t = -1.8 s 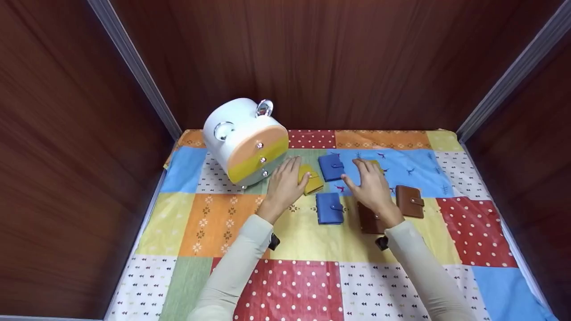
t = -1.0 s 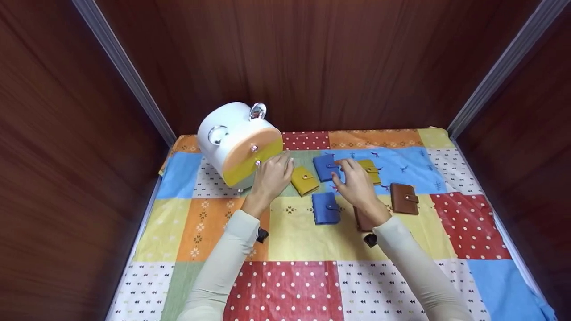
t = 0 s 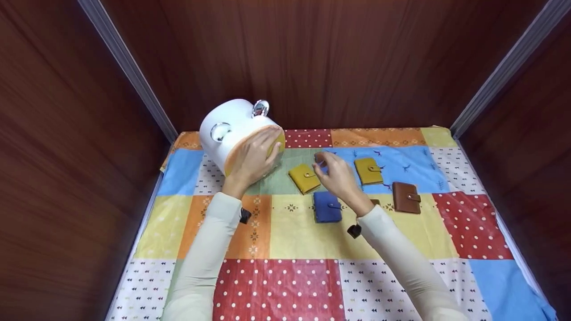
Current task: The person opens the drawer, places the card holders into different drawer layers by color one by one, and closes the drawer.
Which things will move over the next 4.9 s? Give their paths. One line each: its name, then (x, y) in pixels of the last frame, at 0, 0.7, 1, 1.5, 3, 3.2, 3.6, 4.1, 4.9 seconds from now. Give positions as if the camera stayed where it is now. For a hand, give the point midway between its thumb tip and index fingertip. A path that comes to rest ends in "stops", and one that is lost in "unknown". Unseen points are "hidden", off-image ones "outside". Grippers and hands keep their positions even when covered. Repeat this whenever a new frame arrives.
orange drawer: (244, 145) (244, 145) (244, 145) (244, 145) (255, 134) stops
left hand: (285, 134) (272, 125) (265, 124) (259, 128) stops
right hand: (316, 158) (299, 153) (294, 153) (287, 151) (265, 142) (263, 143) stops

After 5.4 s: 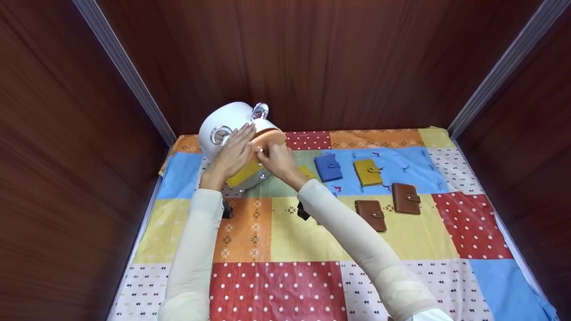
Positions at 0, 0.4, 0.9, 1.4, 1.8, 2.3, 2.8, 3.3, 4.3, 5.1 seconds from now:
orange drawer: (260, 143) (261, 145) (261, 147) (261, 150) (263, 152) (265, 154) (266, 156) (267, 158) (269, 161) (270, 163)
right hand: (266, 150) (267, 151) (270, 154) (274, 157) (276, 159) (278, 163) (280, 166) (283, 169) (287, 176) (287, 176)

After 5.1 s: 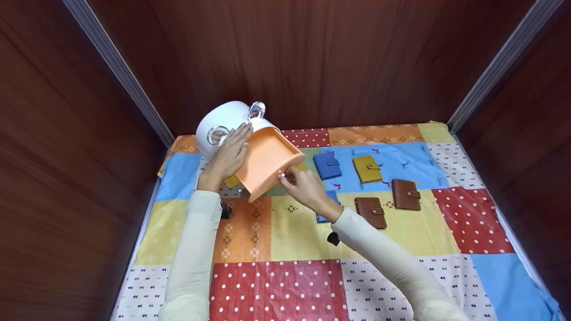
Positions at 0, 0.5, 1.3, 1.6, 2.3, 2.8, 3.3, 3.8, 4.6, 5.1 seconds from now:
right hand: (285, 175) (293, 169) (320, 162) (329, 158) (337, 155) (340, 156) (341, 155) (343, 156) (342, 162) (341, 168)

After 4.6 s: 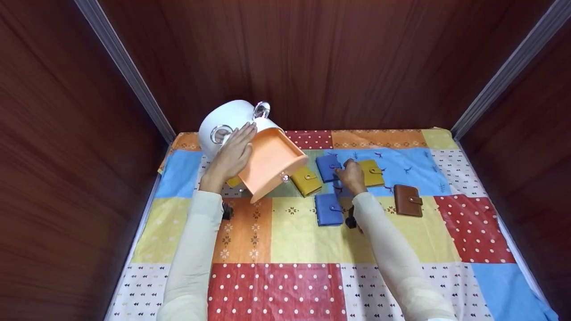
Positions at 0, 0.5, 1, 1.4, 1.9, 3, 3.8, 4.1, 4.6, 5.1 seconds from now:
right hand: (344, 165) (344, 171) (345, 175) (342, 176) (343, 177) (342, 166) (344, 169) (345, 166) (345, 158) (345, 155)

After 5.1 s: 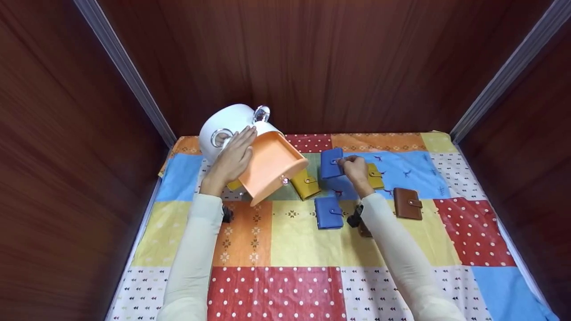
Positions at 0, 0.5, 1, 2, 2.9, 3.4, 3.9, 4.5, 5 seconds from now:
blue card holder: (332, 163) (331, 159) (330, 154) (321, 145) (314, 140) (310, 138) (306, 137) (298, 139) (293, 141)
right hand: (344, 158) (343, 153) (342, 147) (335, 137) (328, 132) (325, 131) (320, 130) (313, 132) (307, 134)

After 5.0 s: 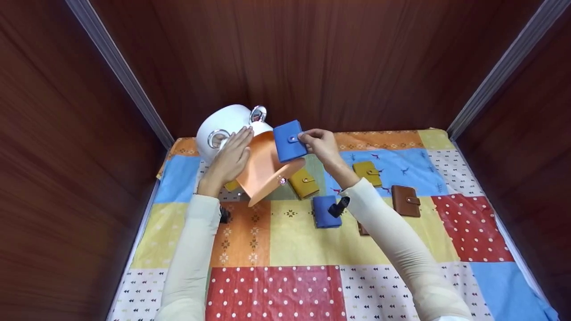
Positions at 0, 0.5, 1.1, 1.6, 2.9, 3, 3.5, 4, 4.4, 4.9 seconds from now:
blue card holder: (290, 141) (283, 143) (276, 149) (273, 149) (264, 159) (263, 163) (261, 168) stops
right hand: (304, 133) (297, 136) (289, 141) (286, 142) (278, 148) (278, 148) (279, 148) (286, 145) (297, 144) (311, 143)

